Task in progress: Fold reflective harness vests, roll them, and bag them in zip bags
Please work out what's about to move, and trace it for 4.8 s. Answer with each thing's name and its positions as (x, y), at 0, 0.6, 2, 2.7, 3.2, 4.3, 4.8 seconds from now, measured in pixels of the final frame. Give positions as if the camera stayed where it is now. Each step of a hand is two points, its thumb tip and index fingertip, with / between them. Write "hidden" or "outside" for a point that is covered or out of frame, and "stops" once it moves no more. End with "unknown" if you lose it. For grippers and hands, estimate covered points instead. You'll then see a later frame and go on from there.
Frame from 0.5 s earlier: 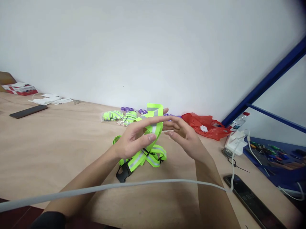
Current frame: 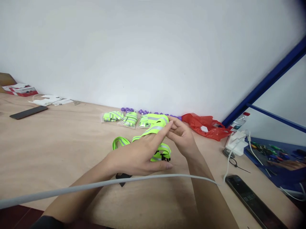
neon green reflective harness vest: (151, 134) (161, 141) (154, 146) (146, 145) (148, 144) (144, 144) (138, 153)
left hand: (172, 167)/(171, 122) (166, 175)/(186, 170) (123, 98)/(116, 106) (120, 104)/(116, 83) (104, 102)/(103, 95) (85, 104)/(94, 90) (57, 116)/(65, 106)
right hand: (163, 130)/(163, 118) (178, 127)/(174, 122) (189, 134)/(187, 134) (209, 116)/(212, 117) (214, 120)/(216, 121) (228, 130)/(229, 125) (233, 145)/(226, 140)

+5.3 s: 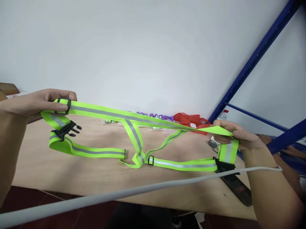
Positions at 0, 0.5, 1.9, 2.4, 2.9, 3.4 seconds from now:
neon green reflective harness vest: (139, 145) (140, 135) (147, 141) (150, 129) (155, 139) (150, 143)
right hand: (230, 133)/(216, 133) (208, 124)/(210, 123) (222, 135)/(209, 134) (204, 122)/(207, 121) (203, 126)/(206, 133) (204, 138)/(203, 136)

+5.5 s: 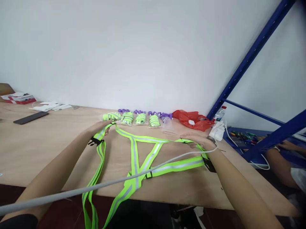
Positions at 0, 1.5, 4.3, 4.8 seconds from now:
neon green reflective harness vest: (139, 165) (140, 149) (145, 135) (146, 140)
left hand: (115, 119)/(111, 126) (128, 172)/(127, 181) unknown
right hand: (178, 136)/(185, 139) (161, 171)/(157, 174) (142, 185)/(122, 174) (152, 214)/(140, 217)

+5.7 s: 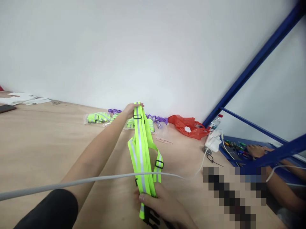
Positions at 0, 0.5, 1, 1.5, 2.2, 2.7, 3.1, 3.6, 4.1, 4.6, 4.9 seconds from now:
neon green reflective harness vest: (143, 153) (142, 159) (141, 164) (143, 154) (135, 141) (136, 143) (134, 145) (137, 147) (140, 147) stops
left hand: (143, 105)/(145, 106) (142, 118)/(140, 112) (132, 225)/(133, 189) (134, 191)/(129, 182) (68, 142)/(75, 141) (49, 132)/(52, 130) (57, 137)/(61, 133) (80, 134)/(82, 129) (139, 168)/(141, 153) (130, 170)/(127, 157) (129, 166)/(129, 156)
right hand: (139, 196)/(136, 192) (151, 178)/(148, 168) (154, 216)/(156, 206) (169, 190)/(168, 185) (192, 158)/(190, 153) (204, 143)/(201, 143) (201, 146)/(203, 143) (188, 153)/(188, 154) (147, 163)/(150, 161) (159, 163)/(158, 155) (161, 162)/(161, 150)

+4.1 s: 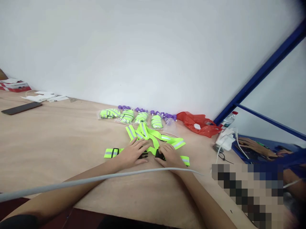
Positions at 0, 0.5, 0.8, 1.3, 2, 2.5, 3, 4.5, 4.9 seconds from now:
left hand: (149, 161)/(151, 147) (140, 162)/(138, 151) (140, 159)/(139, 150) (142, 159)/(142, 151) (149, 148)/(148, 142) (149, 145)/(149, 138) (149, 148)/(150, 141) (149, 147)/(149, 143) (151, 151)/(149, 147)
right hand: (156, 157)/(159, 155) (167, 157)/(167, 150) (170, 157)/(169, 145) (167, 150)/(166, 144) (168, 150)/(167, 144) (165, 152)/(163, 146) (167, 150)/(165, 143) (165, 150)/(164, 143) (162, 153)/(161, 146)

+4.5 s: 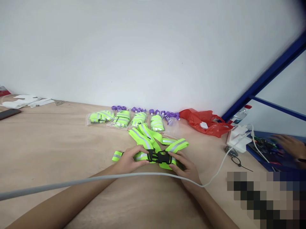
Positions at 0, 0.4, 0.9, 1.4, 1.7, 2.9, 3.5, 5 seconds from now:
left hand: (149, 161)/(148, 153) (151, 166)/(149, 158) (150, 166)/(150, 151) (150, 167)/(151, 152) (150, 166)/(151, 152) (122, 168)/(127, 150) (122, 162)/(128, 152) (112, 159)/(119, 149)
right hand: (169, 162)/(168, 152) (166, 166)/(164, 155) (164, 167)/(164, 154) (164, 166)/(162, 154) (164, 167)/(162, 154) (195, 173)/(188, 156) (194, 163)/(191, 152) (189, 165)/(185, 156)

